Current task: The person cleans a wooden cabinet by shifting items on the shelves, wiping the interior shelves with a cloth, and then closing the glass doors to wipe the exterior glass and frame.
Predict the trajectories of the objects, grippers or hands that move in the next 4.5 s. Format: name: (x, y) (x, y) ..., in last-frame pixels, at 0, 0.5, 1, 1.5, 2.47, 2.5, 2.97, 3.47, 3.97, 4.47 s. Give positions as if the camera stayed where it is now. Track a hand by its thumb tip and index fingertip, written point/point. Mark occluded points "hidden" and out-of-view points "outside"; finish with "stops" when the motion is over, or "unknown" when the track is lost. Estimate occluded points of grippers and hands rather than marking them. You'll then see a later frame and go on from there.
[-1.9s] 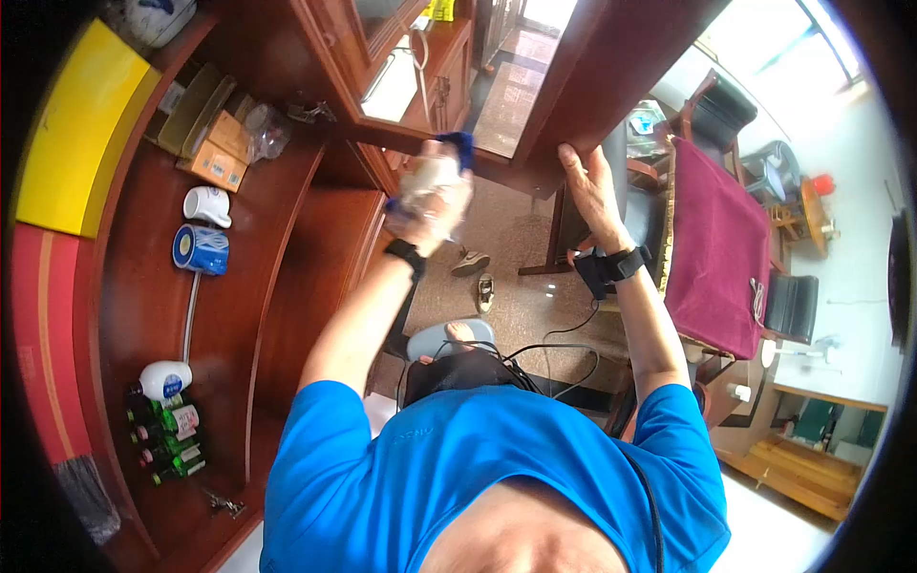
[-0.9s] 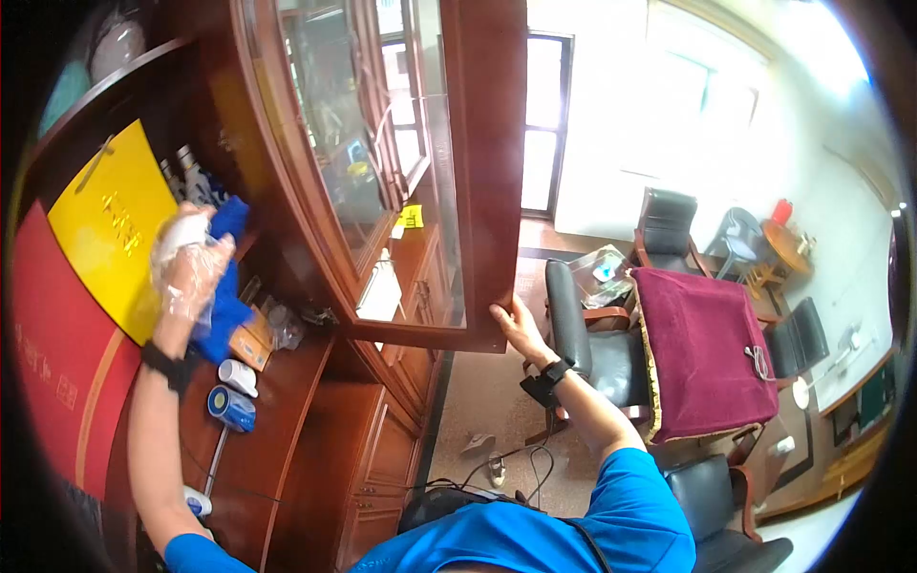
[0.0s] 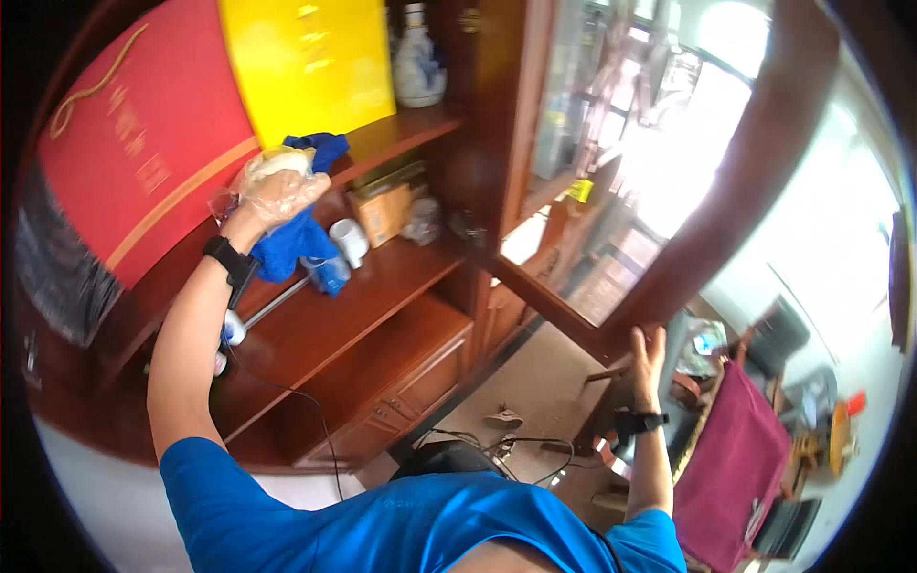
blue cleaning cloth: (294, 222) (217, 230) (211, 233) (217, 228) (225, 243) (225, 242) (218, 228) (371, 237) (541, 371) (576, 387)
blue-and-white porcelain liquor bottle: (418, 66) (418, 66) (420, 68) (426, 72) (370, 266) stops
left hand: (323, 178)/(309, 156) (214, 270)/(213, 224) (211, 270)/(207, 229) (211, 268)/(211, 224) (214, 267)/(214, 223) (213, 267)/(214, 223) (212, 274)/(212, 231) (369, 183)/(371, 164) (417, 35)/(404, 37) (395, 28)/(389, 35)
right hand: (636, 328)/(641, 321) (501, 298)/(501, 295) (402, 12)/outside (410, 13)/(423, 12) (341, 235)/(352, 231) (340, 235)/(352, 231) (353, 244)/(361, 229) (386, 195)/(403, 164) (554, 363)/(558, 343) (587, 378)/(594, 362)

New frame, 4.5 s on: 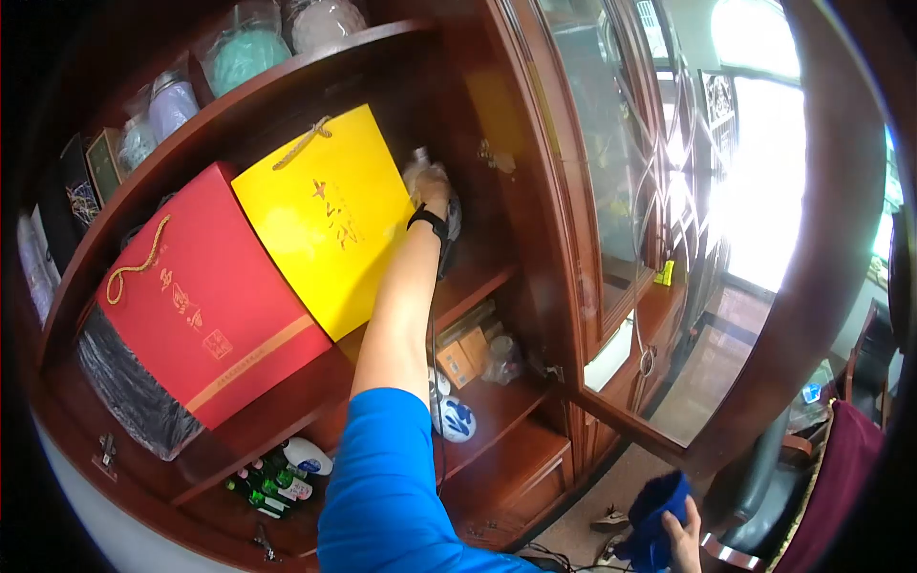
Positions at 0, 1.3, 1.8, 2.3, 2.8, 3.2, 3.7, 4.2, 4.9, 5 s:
blue cleaning cloth: (655, 521) hidden (493, 254) (503, 308) (516, 308) (485, 339) (414, 397) (414, 399) (456, 333) (459, 330)
blue-and-white porcelain liquor bottle: (437, 201) (362, 282) (362, 296) (360, 298) (340, 314) (300, 459) (371, 472) stops
left hand: (429, 164)/(426, 173) (355, 232)/(351, 238) (347, 251)/(343, 253) (333, 246)/(337, 258) (305, 270)/(316, 269) (256, 437)/(256, 417) (356, 455)/(354, 450) (359, 453)/(359, 450) (274, 475)/(263, 467) (247, 428)/(236, 410)
right hand: (666, 512)/(677, 491) (406, 241)/(406, 229) (426, 249)/(427, 240) (470, 274)/(461, 262) (459, 255)/(458, 246) (428, 290)/(432, 282) (355, 354)/(349, 343) (353, 351)/(347, 341) (423, 283)/(410, 273) (430, 276)/(421, 256)

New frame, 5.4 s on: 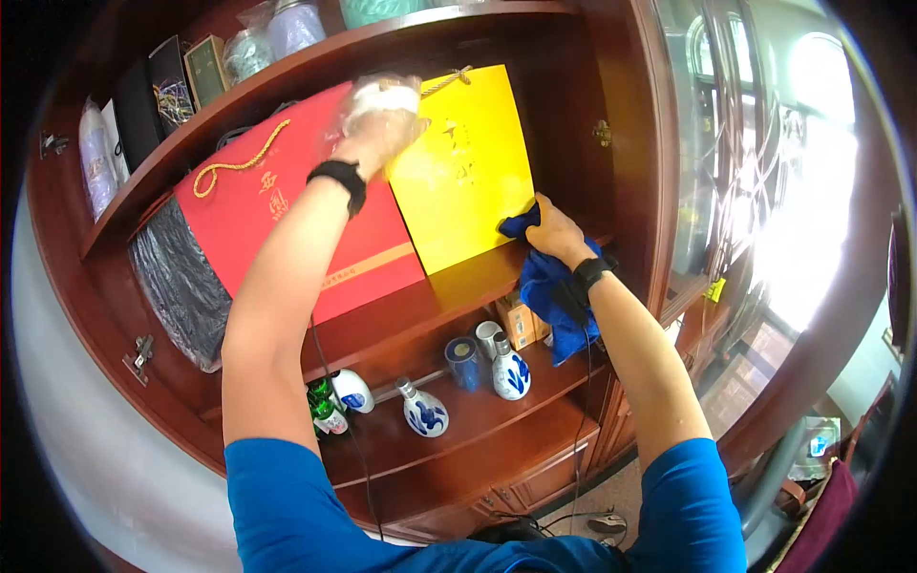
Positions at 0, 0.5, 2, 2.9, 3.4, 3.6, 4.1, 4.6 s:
blue cleaning cloth: (552, 286) (549, 284) (549, 281) (555, 281) (514, 331) (472, 349) (493, 257) (452, 262)
yellow gift bag: (461, 169) (463, 171) (471, 172) (498, 194) (403, 242) (345, 253) (314, 252) (308, 246)
left hand: (417, 108)/(416, 77) (425, 98)/(424, 89) (416, 151)/(365, 89) (467, 168)/(468, 146) (318, 202)/(330, 185) (255, 219)/(276, 212) (225, 237)/(245, 224) (212, 241)/(233, 229)
right hand: (535, 221)/(542, 190) (537, 221)/(540, 196) (540, 216)/(549, 198) (564, 205)/(561, 198) (508, 246)/(507, 236) (459, 274)/(460, 260) (461, 202)/(467, 191) (427, 250)/(422, 241)

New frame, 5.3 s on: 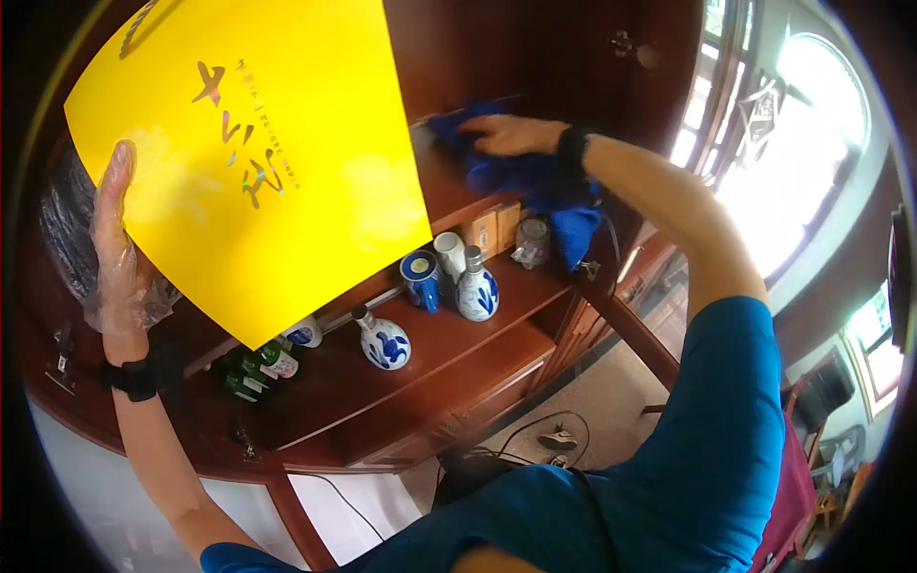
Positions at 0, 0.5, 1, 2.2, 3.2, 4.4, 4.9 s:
blue cleaning cloth: (519, 172) (574, 207) (563, 231) (570, 186) (497, 185) (513, 226) (503, 244)
yellow gift bag: (258, 158) (251, 152) (372, 96) (496, 38) (483, 41) stops
red gift bag: (192, 133) (192, 133) (192, 133) (192, 133) (233, 121) (277, 120) (229, 182)
left hand: (116, 157)/(151, 134) (178, 233)/(218, 202) (286, 169)/(263, 126) (473, 97)/(458, 92) (188, 265)/(164, 241) (214, 265)/(167, 215) (159, 319)/(143, 267)
right hand: (477, 143)/(459, 124) (563, 141)/(550, 123) (581, 171)/(568, 143) (547, 115)/(540, 82) (394, 142)/(368, 140) (478, 143)/(457, 133) (446, 176)/(411, 167)

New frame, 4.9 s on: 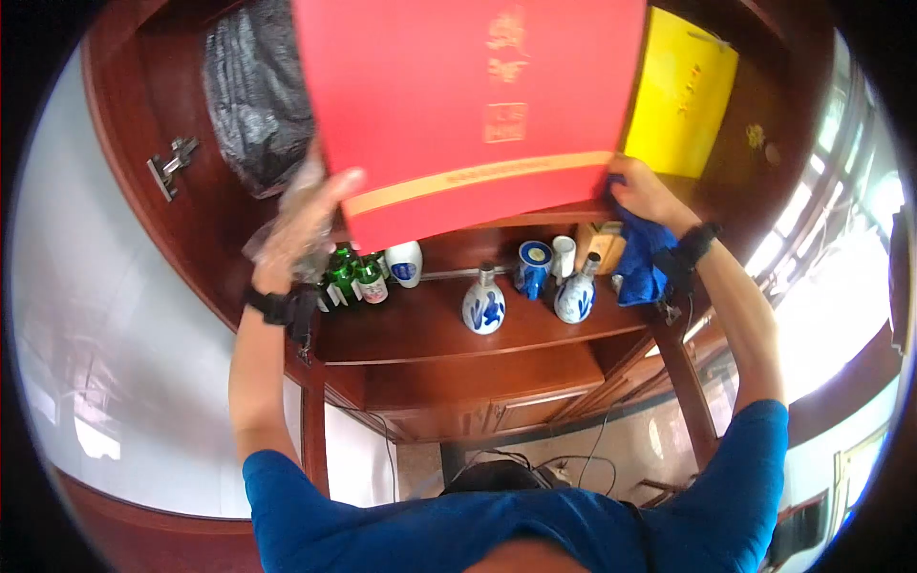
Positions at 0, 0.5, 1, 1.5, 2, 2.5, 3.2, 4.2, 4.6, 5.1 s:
blue cleaning cloth: (642, 251) (595, 244) (531, 177) (539, 179) (606, 178) (612, 200) (646, 229) (640, 242) (619, 232) (422, 226)
red gift bag: (480, 100) (393, 86) (369, 92) (365, 91) (371, 91) (362, 115) (453, 116) (532, 64) stops
left hand: (358, 168)/(339, 125) (291, 165)/(242, 136) (317, 185)/(262, 117) (311, 193)/(258, 121) (314, 187)/(250, 139) (294, 225)/(273, 196) (383, 200)/(359, 188) (452, 149)/(416, 152) (350, 175)/(331, 157) (292, 216)/(284, 199)
right hand: (619, 183)/(595, 165) (567, 189)/(528, 175) (472, 80)/(458, 87) (437, 138)/(417, 133) (562, 147)/(547, 134) (579, 180)/(560, 154) (642, 189)/(632, 173) (633, 182)/(634, 168) (610, 199)/(597, 176) (384, 182)/(375, 171)

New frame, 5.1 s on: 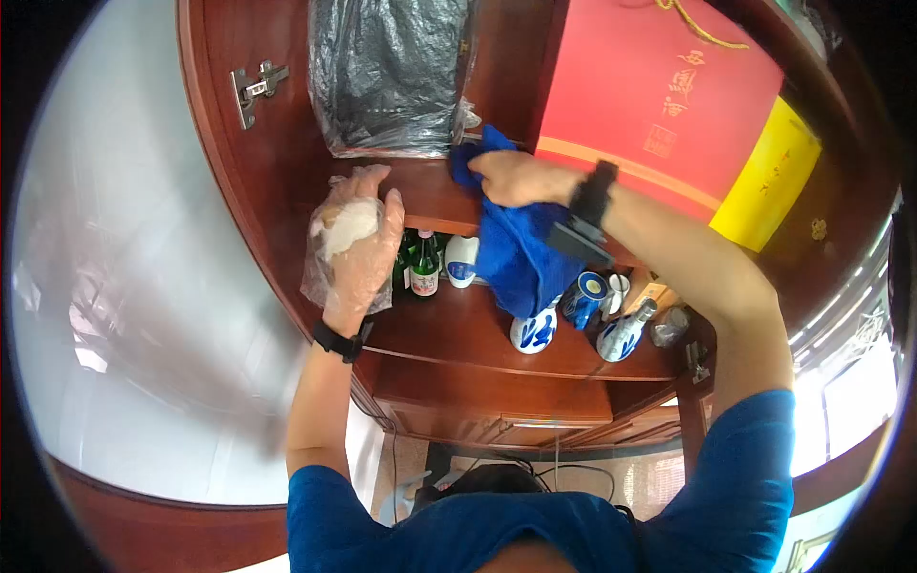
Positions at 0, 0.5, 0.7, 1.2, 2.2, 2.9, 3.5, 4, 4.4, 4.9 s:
blue cleaning cloth: (516, 236) (528, 235) (509, 242) (408, 225) (714, 308) (748, 336) stops
box wrapped in black plastic: (390, 74) (390, 74) (390, 74) (390, 74) (390, 74) (390, 74) (390, 74) (395, 44) stops
left hand: (395, 190)/(388, 167) (382, 199)/(387, 182) (376, 201)/(382, 187) (355, 309)/(358, 295) (524, 312)/(533, 308) (569, 309)/(556, 306) (556, 317)/(549, 297) (372, 45)/(325, 40) (374, 31)/(330, 41) (363, 33)/(336, 45)
right hand: (491, 180)/(477, 164) (478, 155)/(465, 141) (461, 186)/(437, 170) (338, 174)/(320, 161) (719, 287)/(710, 254) (771, 291)/(767, 265) stops

